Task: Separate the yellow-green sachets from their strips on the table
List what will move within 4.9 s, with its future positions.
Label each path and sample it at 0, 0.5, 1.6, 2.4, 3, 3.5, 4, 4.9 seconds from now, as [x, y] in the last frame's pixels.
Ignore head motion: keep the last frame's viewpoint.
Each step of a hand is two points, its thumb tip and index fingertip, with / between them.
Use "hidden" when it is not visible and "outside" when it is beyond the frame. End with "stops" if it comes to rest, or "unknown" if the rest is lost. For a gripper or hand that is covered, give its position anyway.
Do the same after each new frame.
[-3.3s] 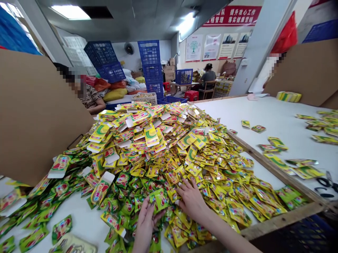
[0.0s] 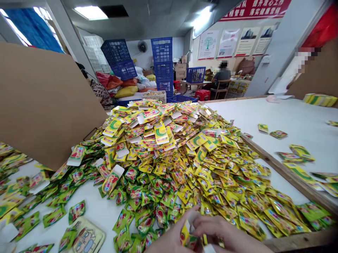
small yellow-green carton: [189, 235] [300, 155] hidden hidden hidden hidden hidden hidden
small yellow-green carton: [112, 180] [112, 180] [112, 180] [157, 213] [179, 230] [190, 241] [198, 251] [310, 146]
bunch of yellow and green sachets: hidden hidden [162, 201] [178, 188] [183, 227] hidden hidden hidden
left hand: outside/[200, 208] [167, 191]/[169, 187] [143, 192]/[145, 185] [165, 213]/[163, 203] [182, 239]/[184, 202] outside/[189, 208] outside/[193, 214] [170, 200]/[171, 186]

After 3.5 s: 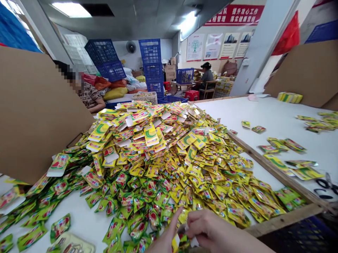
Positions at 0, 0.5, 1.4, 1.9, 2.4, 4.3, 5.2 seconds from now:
small yellow-green carton: [180, 239] [186, 247] [278, 139] [278, 139] [278, 139] hidden hidden
small yellow-green carton: [151, 135] [151, 135] [151, 135] [151, 135] [152, 134] [212, 193] hidden
bunch of yellow and green sachets: hidden hidden hidden [165, 195] [187, 185] hidden hidden
left hand: outside/[181, 207] outside/[185, 212] [162, 201]/[164, 187] [161, 193]/[164, 190] [154, 148]/[151, 139] unknown
right hand: [198, 236]/[186, 248] [200, 242]/[185, 252] [193, 195]/[184, 182] [174, 195]/[174, 198] [186, 187]/[182, 186] [230, 190]/[227, 190] [172, 191]/[176, 191]

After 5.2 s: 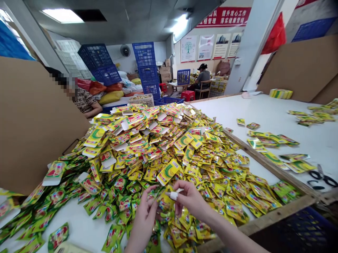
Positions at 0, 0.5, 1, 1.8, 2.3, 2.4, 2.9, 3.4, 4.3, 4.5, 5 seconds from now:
small yellow-green carton: [168, 172] [168, 172] [168, 167] [159, 195] [171, 216] [171, 216] [187, 235] [240, 151] stops
bunch of yellow and green sachets: [165, 197] [178, 200] [183, 204] [178, 209] [174, 193] [174, 202] hidden hidden hidden hidden hidden
bunch of yellow and green sachets: hidden hidden hidden hidden hidden hidden hidden hidden [167, 202] [179, 202] [193, 191]
left hand: [158, 197]/[156, 189] [172, 205]/[174, 195] [165, 177]/[164, 167] [159, 195]/[169, 184] [182, 224]/[178, 204] [183, 226]/[179, 207] outside/[199, 215] [168, 182]/[165, 179] [171, 214]/[166, 182] [179, 215]/[169, 176] [155, 142]/[158, 142]
right hand: [170, 193]/[174, 193] [177, 203]/[171, 195] [181, 214]/[173, 203] [183, 204]/[178, 203] [175, 197]/[172, 194] [178, 204]/[171, 207] [194, 231]/[191, 252] [215, 177]/[212, 171] [177, 201]/[171, 184] [180, 209]/[171, 195] [195, 192]/[189, 188]

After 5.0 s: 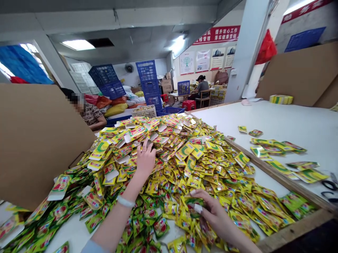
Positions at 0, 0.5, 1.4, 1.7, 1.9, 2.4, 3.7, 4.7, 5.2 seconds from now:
small yellow-green carton: hidden hidden [175, 233] [176, 242] [180, 245] [241, 163] hidden hidden hidden
bunch of yellow and green sachets: [193, 204] [185, 197] [178, 213] [180, 225] [183, 239] hidden hidden hidden hidden
bunch of yellow and green sachets: hidden hidden hidden hidden hidden hidden [165, 204] [192, 201] [173, 213]
left hand: [155, 154]/[158, 153] [161, 209]/[169, 204] [192, 250]/[185, 222] outside/[188, 232] outside/[194, 234] [175, 223]/[176, 210] [143, 200]/[145, 200] [163, 213]/[160, 200] [156, 203]/[160, 195]
right hand: [195, 204]/[190, 200] [197, 211]/[184, 207] [184, 214]/[174, 212] [195, 240]/[177, 241] [198, 230]/[189, 238] [248, 181]/[244, 174] [172, 206]/[175, 207] [191, 206]/[186, 201] [173, 223]/[165, 209]

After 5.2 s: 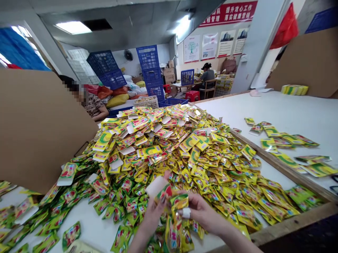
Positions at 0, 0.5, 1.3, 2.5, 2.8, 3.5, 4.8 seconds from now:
small yellow-green carton: [161, 191] [176, 216] [202, 236] hidden hidden hidden hidden
small yellow-green carton: [173, 232] [173, 232] [173, 232] [173, 232] [173, 232] [174, 232] [183, 229]
bunch of yellow and green sachets: hidden hidden hidden [182, 187] [171, 204] [192, 190] [186, 218]
left hand: [162, 193]/[165, 185] [194, 224]/[187, 208] outside/[205, 208] [148, 189]/[148, 178] [164, 189]/[169, 185] [176, 206]/[167, 204] [198, 252]/[193, 241]
right hand: [179, 212]/[171, 199] [193, 202]/[175, 198] [219, 234]/[210, 245] [187, 188]/[190, 191] [178, 202]/[180, 206] [195, 191]/[197, 193] [200, 208]/[192, 216]

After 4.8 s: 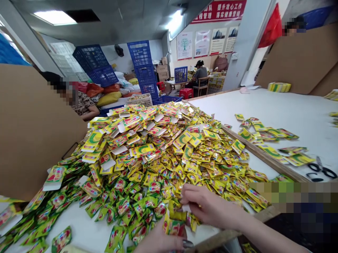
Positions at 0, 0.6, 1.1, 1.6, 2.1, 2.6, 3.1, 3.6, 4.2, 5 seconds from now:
small yellow-green carton: [175, 223] [242, 144] hidden hidden hidden hidden hidden hidden hidden hidden
small yellow-green carton: [142, 150] [142, 150] [142, 150] [142, 150] [145, 149] [159, 187] [168, 203] [176, 214] [267, 148] hidden
bunch of yellow and green sachets: hidden hidden [143, 189] [161, 194] [189, 184] [175, 202] [176, 189] [178, 210] hidden hidden
left hand: [189, 244]/[185, 234] [160, 194]/[160, 186] [147, 189]/[145, 185] [161, 197]/[160, 189] [142, 157]/[145, 148] [154, 194]/[154, 176] [181, 207]/[176, 197] [184, 230]/[185, 206] [152, 181]/[153, 179] [154, 195]/[157, 187]
right hand: [191, 203]/[183, 211] [238, 161]/[235, 151] [174, 193]/[170, 192] [172, 194]/[165, 183] [189, 183]/[186, 182] [173, 206]/[167, 204] [185, 190]/[175, 187] [194, 204]/[181, 210] [262, 152]/[259, 142] [176, 200]/[172, 203]

